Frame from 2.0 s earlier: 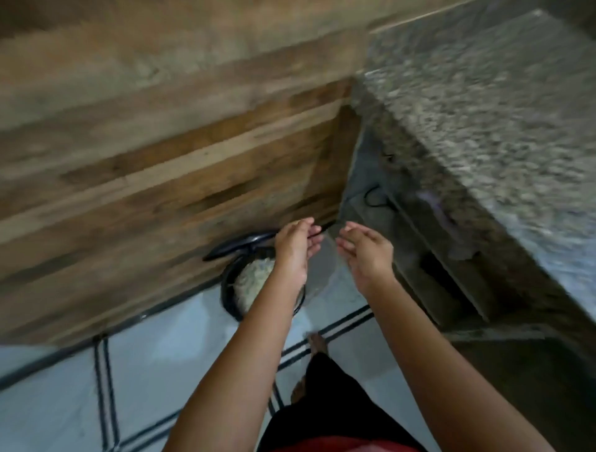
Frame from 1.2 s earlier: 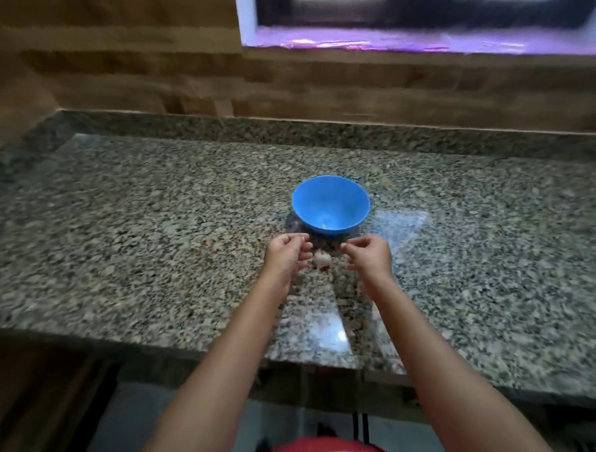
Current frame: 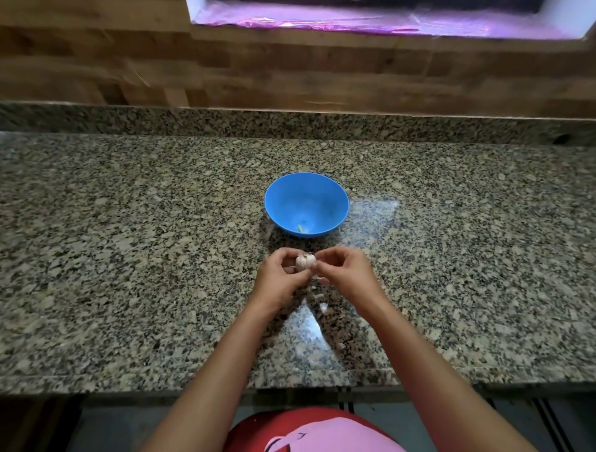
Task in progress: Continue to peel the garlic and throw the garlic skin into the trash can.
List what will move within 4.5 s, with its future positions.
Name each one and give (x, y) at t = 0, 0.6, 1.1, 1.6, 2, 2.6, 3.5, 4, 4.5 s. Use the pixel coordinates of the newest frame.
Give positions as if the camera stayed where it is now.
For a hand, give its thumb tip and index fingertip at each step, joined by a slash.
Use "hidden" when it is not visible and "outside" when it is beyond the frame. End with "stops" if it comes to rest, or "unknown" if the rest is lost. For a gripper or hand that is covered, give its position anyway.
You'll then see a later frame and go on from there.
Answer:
garlic bulb: (305, 262) (309, 260) (306, 263) (306, 263) (287, 264) hidden hidden (286, 269) (286, 269)
garlic clove: hidden hidden hidden hidden (320, 268) (310, 274) (297, 277) (328, 300) hidden
left hand: (315, 269)/(305, 255) (311, 269)/(308, 251) (311, 272)/(306, 257) (314, 276)/(304, 255) (295, 267)/(279, 242) (311, 260)/(314, 260) (297, 267)/(294, 258) (323, 297)/(318, 282) (323, 309)/(314, 279)
right hand: (313, 263)/(316, 258) (304, 256)/(312, 256) (308, 265)/(306, 262) (315, 263)/(308, 263) (321, 268)/(318, 265) (311, 274)/(311, 270) (325, 273)/(321, 263) (331, 288)/(328, 290) (330, 317)/(333, 304)

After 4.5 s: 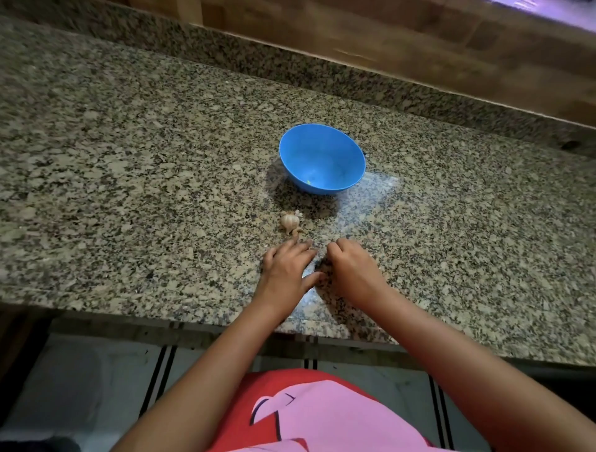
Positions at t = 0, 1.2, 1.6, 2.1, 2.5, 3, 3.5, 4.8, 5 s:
left hand: (324, 266)/(317, 236) (344, 233)/(337, 237) (335, 253)/(332, 250) (337, 240)/(339, 240) (334, 239)/(337, 241) (341, 234)/(339, 237) (337, 232)/(342, 233) (316, 240)/(317, 241) (313, 242)/(313, 242)
right hand: (328, 275)/(333, 262) (341, 239)/(338, 232) (351, 241)/(347, 234) (339, 246)/(338, 242) (341, 247)/(338, 235) (345, 242)/(345, 239) (346, 244)/(348, 237) (340, 232)/(348, 220) (319, 260)/(326, 246)

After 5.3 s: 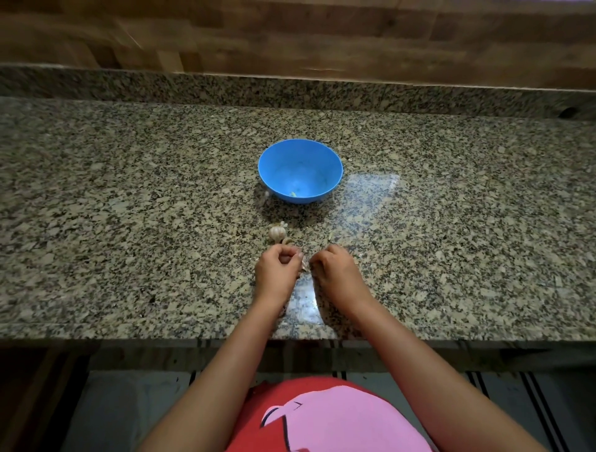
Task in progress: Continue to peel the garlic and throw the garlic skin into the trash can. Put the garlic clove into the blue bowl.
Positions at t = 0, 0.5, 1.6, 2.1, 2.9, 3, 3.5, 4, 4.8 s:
garlic clove: hidden hidden hidden hidden hidden hidden (323, 235) (294, 190) (297, 181)
bunch of garlic skin: (305, 265) (164, 326) outside hidden hidden hidden hidden hidden hidden
left hand: (301, 251)/(300, 252) (149, 323)/(145, 326) outside outside (215, 223)/(220, 227) (257, 217)/(259, 220) (278, 216)/(288, 219) (278, 215)/(282, 217) (284, 251)/(285, 241)
right hand: (314, 260)/(309, 261) (177, 315)/(172, 316) outside outside (251, 225)/(249, 226) (299, 220)/(296, 221) (327, 235)/(326, 239) (305, 171)/(309, 169) (289, 249)/(289, 251)

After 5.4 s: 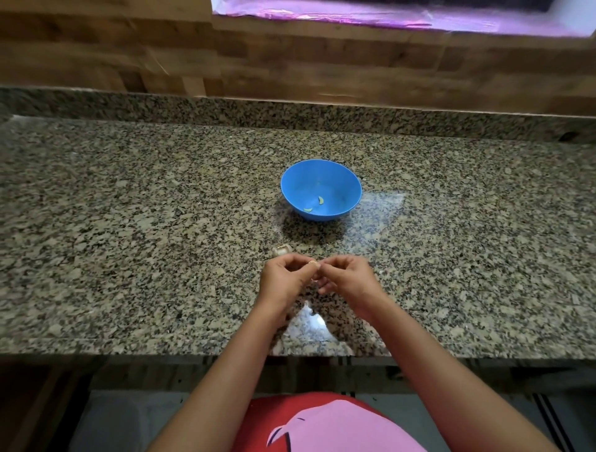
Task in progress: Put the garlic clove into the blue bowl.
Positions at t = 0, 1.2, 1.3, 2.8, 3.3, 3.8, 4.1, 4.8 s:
garlic clove: (316, 267) (306, 260) (309, 263) (329, 268) (330, 257) (330, 255) (334, 257) (338, 260)
left hand: (317, 265)/(316, 264) (306, 263)/(309, 259) (306, 266)/(310, 260) (319, 264)/(317, 260) (329, 255)/(327, 255) (329, 250)/(329, 254) (330, 262)/(331, 264) (328, 267)/(327, 271)
right hand: (316, 268)/(313, 272) (307, 264)/(306, 268) (310, 264)/(310, 267) (331, 266)/(329, 264) (333, 260)/(330, 257) (331, 257)/(330, 253) (336, 258)/(335, 254) (340, 260)/(336, 253)

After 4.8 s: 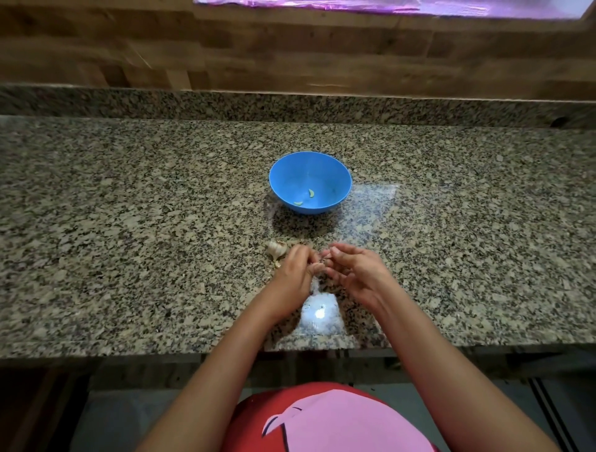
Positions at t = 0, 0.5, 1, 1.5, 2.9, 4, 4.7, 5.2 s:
left hand: (318, 260)/(317, 264) (322, 256)/(325, 252) (325, 253)/(328, 251) (320, 248)/(322, 251) (321, 236)/(322, 245) (328, 251)/(326, 252) (332, 251)/(330, 253) (328, 261)/(320, 265)
right hand: (330, 253)/(326, 246) (325, 265)/(326, 255) (327, 259)/(324, 249) (328, 255)/(327, 246) (325, 253)/(326, 252) (336, 257)/(331, 255) (337, 250)/(340, 249) (338, 258)/(328, 244)

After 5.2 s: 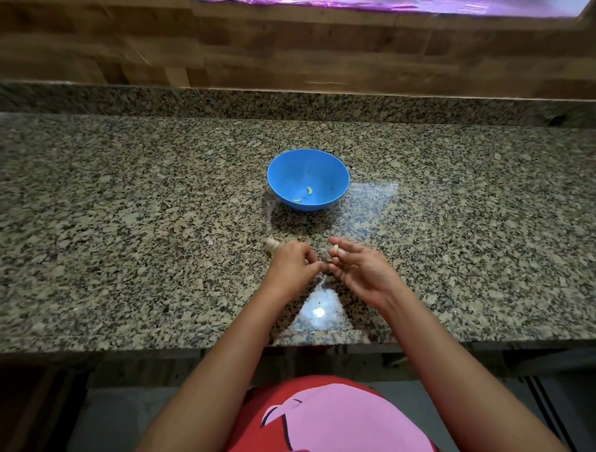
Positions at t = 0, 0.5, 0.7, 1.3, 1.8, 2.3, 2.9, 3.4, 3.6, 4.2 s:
garlic clove: (334, 250) (328, 248) (327, 247) (325, 247) (336, 234) stops
left hand: (326, 257)/(317, 262) (326, 247)/(327, 242) (325, 246)/(325, 243) (323, 246)/(322, 247) (314, 254)/(312, 252) (316, 254)/(315, 254) (306, 253)/(311, 244) (318, 261)/(317, 242) (319, 259)/(318, 242) (282, 246)/(290, 234)
right hand: (335, 254)/(326, 241) (328, 254)/(327, 244) (328, 251)/(324, 246) (324, 253)/(323, 243) (333, 238)/(332, 229) (342, 250)/(340, 240) (317, 272)/(318, 249) (340, 273)/(345, 248) (336, 289)/(358, 249) (299, 278)/(296, 247)

